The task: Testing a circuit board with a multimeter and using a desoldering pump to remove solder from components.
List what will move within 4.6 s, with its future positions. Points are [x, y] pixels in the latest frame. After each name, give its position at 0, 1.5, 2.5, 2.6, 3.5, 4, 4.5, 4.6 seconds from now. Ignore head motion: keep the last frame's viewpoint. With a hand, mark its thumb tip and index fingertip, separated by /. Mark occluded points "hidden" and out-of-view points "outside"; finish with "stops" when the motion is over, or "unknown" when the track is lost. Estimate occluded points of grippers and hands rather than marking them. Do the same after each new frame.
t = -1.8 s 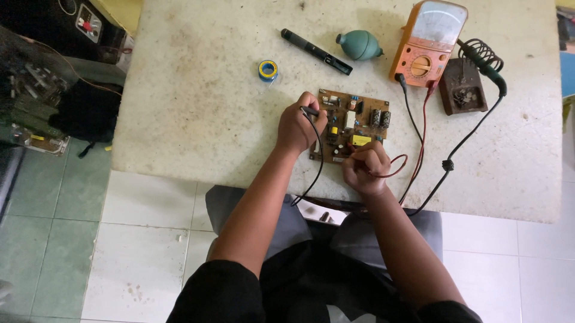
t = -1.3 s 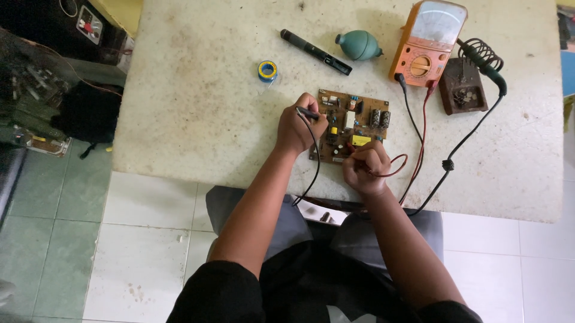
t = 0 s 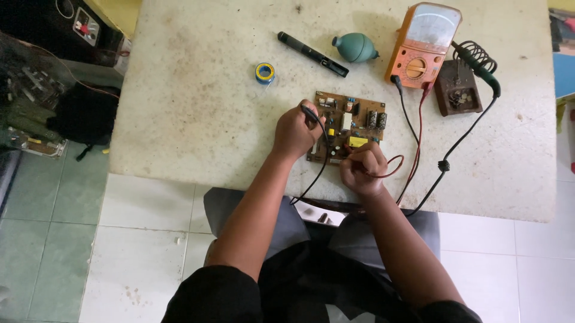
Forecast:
right hand: [352, 157]/[352, 160] [357, 161]/[353, 161] [356, 162]/[353, 162] [356, 161]/[353, 162] [355, 161]/[353, 162] [356, 161]/[353, 163] [358, 172]/[355, 178] [357, 172]/[354, 177]

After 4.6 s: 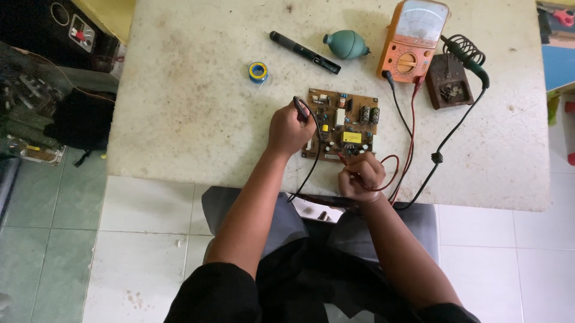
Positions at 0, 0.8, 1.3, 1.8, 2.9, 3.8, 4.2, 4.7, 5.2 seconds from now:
black multimeter probe: [300, 109] [300, 112] [307, 116] [307, 115] [307, 115] [308, 119] [311, 123] [301, 127] [300, 126]
left hand: [309, 117]/[304, 118] [316, 123]/[308, 122] [317, 127]/[311, 127] [317, 128]/[314, 126] [321, 127]/[313, 126] [317, 132]/[310, 106] [316, 135]/[314, 119] [313, 135]/[305, 129] [312, 135]/[305, 129]
right hand: [351, 166]/[348, 172] [351, 168]/[348, 172] [352, 168]/[348, 171] [350, 167]/[348, 171] [339, 167]/[339, 173] stops

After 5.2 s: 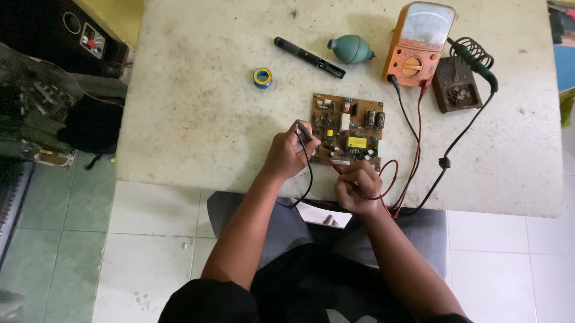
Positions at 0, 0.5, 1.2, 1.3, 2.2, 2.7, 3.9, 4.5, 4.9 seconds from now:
red multimeter probe: [342, 174] [342, 174] [341, 174] [342, 174] [341, 174] [340, 173] [370, 180] stops
right hand: [346, 175]/[344, 180] [343, 173]/[341, 178] [343, 174]/[342, 179] [343, 174]/[343, 179] [342, 174]/[342, 179] [342, 173]/[341, 179] [370, 179]/[371, 184] stops

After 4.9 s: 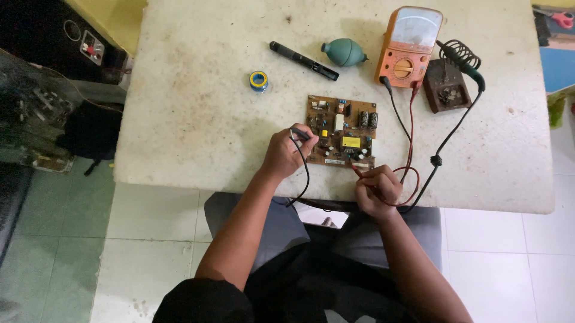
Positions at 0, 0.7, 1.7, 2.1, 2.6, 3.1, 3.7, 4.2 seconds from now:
black multimeter probe: [300, 134] [321, 156] stops
left hand: [316, 138]/[311, 139] [338, 158]/[332, 156] stops

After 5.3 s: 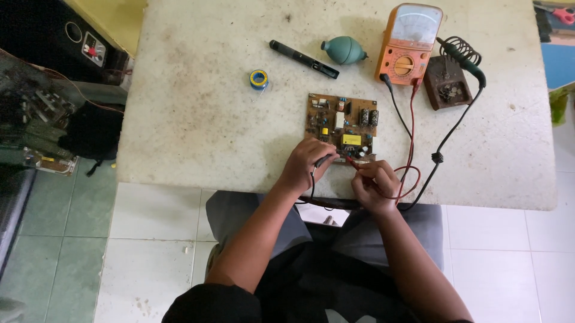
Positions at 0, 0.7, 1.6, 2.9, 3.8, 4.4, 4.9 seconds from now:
black multimeter probe: [323, 160] [322, 159] [320, 159] [321, 159] [315, 154] [343, 124] [334, 120]
red multimeter probe: [361, 171] [361, 172] [394, 172] [407, 129] stops
left hand: [338, 155]/[336, 156] [336, 154]/[335, 154] [335, 154]/[333, 155] [336, 154]/[333, 154] [336, 151]/[331, 150] [362, 125]/[357, 121] [351, 122]/[344, 121]
right hand: [360, 171]/[360, 173] [359, 171]/[360, 173] [397, 176]/[400, 180] [397, 126]/[411, 125] [396, 128]/[408, 126] stops

